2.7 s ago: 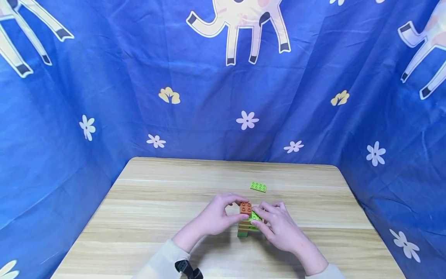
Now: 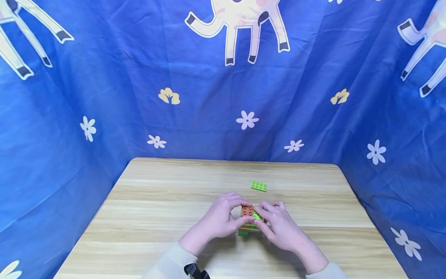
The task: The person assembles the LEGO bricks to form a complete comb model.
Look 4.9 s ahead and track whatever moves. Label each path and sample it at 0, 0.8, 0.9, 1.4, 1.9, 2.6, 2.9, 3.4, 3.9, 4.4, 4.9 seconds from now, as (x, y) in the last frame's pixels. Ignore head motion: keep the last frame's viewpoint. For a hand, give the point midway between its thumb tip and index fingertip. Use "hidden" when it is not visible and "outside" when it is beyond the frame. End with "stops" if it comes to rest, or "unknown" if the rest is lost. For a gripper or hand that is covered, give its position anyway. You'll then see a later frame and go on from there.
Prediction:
right hand: (239, 215) (239, 215) (239, 215) (239, 216) (241, 215) (252, 197) (252, 192) (250, 188) stops

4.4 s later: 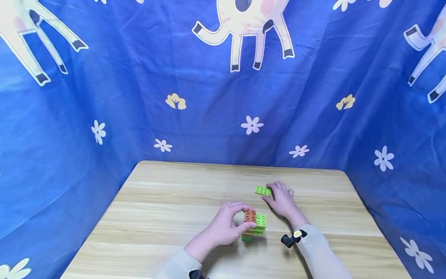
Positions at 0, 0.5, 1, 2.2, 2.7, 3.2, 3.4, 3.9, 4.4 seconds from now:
lime green flat LEGO plate: (263, 191) (263, 191) (264, 186) (260, 192) (260, 201) (258, 209) (258, 212) stops
right hand: (253, 191) (253, 191) (255, 187) (251, 193) (250, 204) (248, 212) (247, 215) stops

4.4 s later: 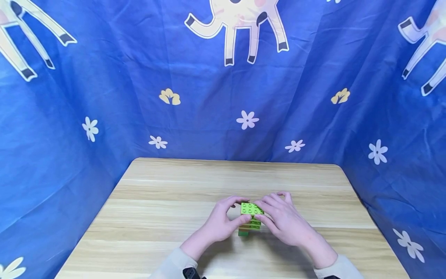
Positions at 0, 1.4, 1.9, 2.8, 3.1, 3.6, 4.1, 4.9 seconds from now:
orange-brown square LEGO brick: hidden (244, 219) (244, 219) (246, 214) (245, 209) (245, 204) (245, 200) (245, 196)
lime green flat LEGO plate: (252, 209) (252, 210) (252, 209) (252, 206) (252, 201) (251, 196) (250, 193) (250, 189)
green and brown LEGO comb assembly: (249, 226) (248, 226) (248, 226) (248, 224) (248, 221) (248, 219) (247, 218) (247, 214)
left hand: (239, 210) (239, 210) (239, 210) (239, 206) (238, 201) (238, 196) (236, 199) (234, 199)
right hand: (242, 211) (241, 211) (241, 211) (242, 207) (242, 202) (244, 204) (243, 201) (244, 199)

